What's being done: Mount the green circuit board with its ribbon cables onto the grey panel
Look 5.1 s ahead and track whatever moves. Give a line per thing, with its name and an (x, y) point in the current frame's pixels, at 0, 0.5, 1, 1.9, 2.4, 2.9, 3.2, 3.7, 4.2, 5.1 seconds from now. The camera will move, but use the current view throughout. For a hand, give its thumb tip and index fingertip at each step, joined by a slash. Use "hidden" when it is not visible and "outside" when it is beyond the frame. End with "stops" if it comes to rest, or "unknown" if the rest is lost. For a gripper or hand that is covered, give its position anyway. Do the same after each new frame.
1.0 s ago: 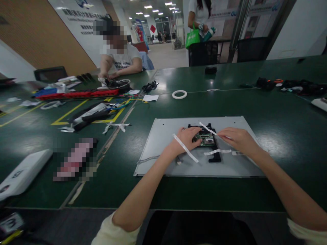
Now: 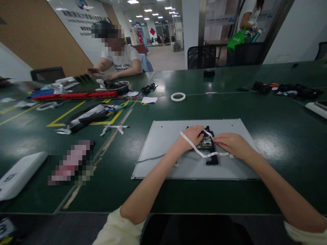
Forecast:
green circuit board in black bracket with cables: (205, 144) (205, 144) (206, 143) (207, 143) (199, 141) stops
white tape strip: (193, 145) (193, 146) (189, 143) (192, 155) (193, 155) (198, 161) (199, 165) (200, 167) (195, 163) (174, 144)
left hand: (203, 135)/(205, 129) (202, 135)/(204, 128) (202, 131)/(202, 121) (209, 145)/(216, 143) (215, 151)/(211, 155) (210, 153)/(207, 158) (208, 153)/(206, 157) (210, 154)/(204, 155) (199, 154)/(198, 156) (189, 136)/(189, 141)
right hand: (219, 143)/(213, 143) (221, 146)/(211, 144) (227, 146)/(220, 145) (221, 149)/(222, 152) (218, 150)/(220, 154) (219, 153)/(221, 149) (220, 152)/(220, 150) (220, 154)/(218, 150) (229, 150)/(225, 146) (197, 157)/(189, 155)

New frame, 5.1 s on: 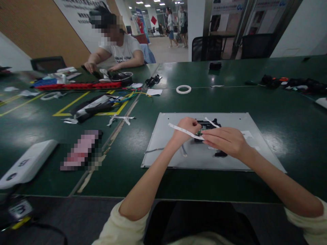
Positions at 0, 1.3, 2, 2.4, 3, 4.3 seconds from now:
white tape strip: (186, 131) (193, 124) (193, 122) (193, 122) (190, 125) (188, 129)
left hand: (198, 126)/(198, 131) (191, 119)/(192, 121) (189, 114)/(192, 116) (183, 113)/(185, 111) (180, 135)/(186, 124) (180, 134)/(188, 127)
right hand: (209, 145)/(202, 142) (207, 137)/(202, 134) (205, 133)/(201, 132) (207, 128)/(205, 127) (197, 133)/(194, 132) (193, 138)/(190, 139)

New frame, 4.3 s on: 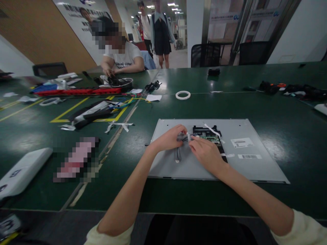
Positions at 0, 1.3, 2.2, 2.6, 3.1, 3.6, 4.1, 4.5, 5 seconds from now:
left hand: (180, 142)/(188, 135) (186, 135)/(192, 128) (187, 141)/(192, 131) (187, 141)/(193, 131) (188, 142)/(194, 131) (188, 143)/(193, 130) (189, 144)/(192, 129) (190, 148)/(191, 128) (190, 151)/(191, 127)
right hand: (193, 147)/(190, 148) (196, 141)/(193, 141) (192, 148)/(189, 150) (191, 149)/(189, 151) (191, 150)/(188, 152) (187, 158)/(187, 154) (188, 159)/(188, 157) (189, 161)/(189, 162) (184, 178)/(183, 174)

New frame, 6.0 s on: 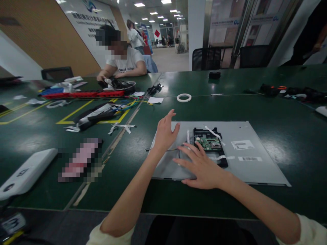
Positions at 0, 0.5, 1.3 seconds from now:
green circuit board in black bracket with cables: (209, 143) (216, 135) (225, 127)
grey panel: (211, 152) (220, 143) (230, 136)
right hand: (184, 182)/(175, 161) (189, 160)/(187, 142) (203, 145)/(207, 130)

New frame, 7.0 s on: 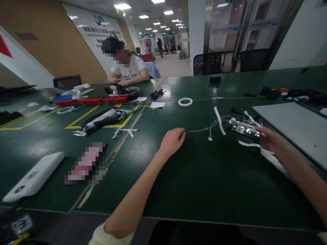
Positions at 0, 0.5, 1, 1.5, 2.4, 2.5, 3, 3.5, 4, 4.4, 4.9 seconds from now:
green circuit board in black bracket with cables: (243, 128) (223, 142) (220, 147) stops
white tape strip: (220, 120) (220, 120) (193, 144) (191, 138) (192, 143) (193, 143) (197, 142) (196, 145) (196, 144) (196, 145) (193, 145)
left hand: (185, 134)/(187, 132) (190, 131)/(197, 136) (197, 140)/(201, 143) (192, 134)/(196, 139) (194, 137)/(198, 138) (195, 138)/(199, 138) (198, 141)/(203, 142) (198, 141)/(202, 138) (198, 141)/(202, 137) (198, 147)/(201, 143) (196, 138)/(202, 140)
right hand: (254, 130)/(252, 127) (235, 141)/(230, 135) (231, 144)/(225, 138) stops

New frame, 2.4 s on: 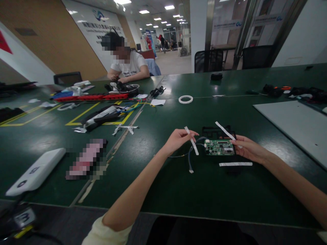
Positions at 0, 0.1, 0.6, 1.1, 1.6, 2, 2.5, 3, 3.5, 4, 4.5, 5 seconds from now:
green circuit board in black bracket with cables: (220, 146) (220, 146) (221, 144) (220, 146) (220, 145) (221, 146) (220, 145) (214, 148) (212, 147) (211, 146) (211, 146) (208, 141)
grey panel: (299, 128) (299, 128) (299, 128) (299, 128) (299, 128) (299, 128) (299, 128) (299, 128) (299, 128) (303, 128) (292, 133) (267, 133)
left hand: (194, 135)/(198, 136) (195, 135)/(199, 136) (198, 139)/(203, 140) (198, 139)/(202, 135) (198, 139)/(201, 135) (198, 144)/(201, 140) (196, 136)/(202, 138) (203, 144)/(206, 141) (202, 143)/(204, 140) (201, 142)/(203, 140) (201, 142)/(203, 139) (197, 137)/(199, 135)
right hand: (231, 143)/(224, 137) (231, 142)/(225, 137) (232, 141)/(226, 135) (232, 142)/(225, 136) (232, 142)/(226, 136) (232, 142)/(225, 136) (231, 142)/(225, 136) (227, 143)/(220, 139) (271, 122)/(276, 115) (282, 128)/(291, 129) (257, 130)/(263, 126) (235, 140)/(236, 127)

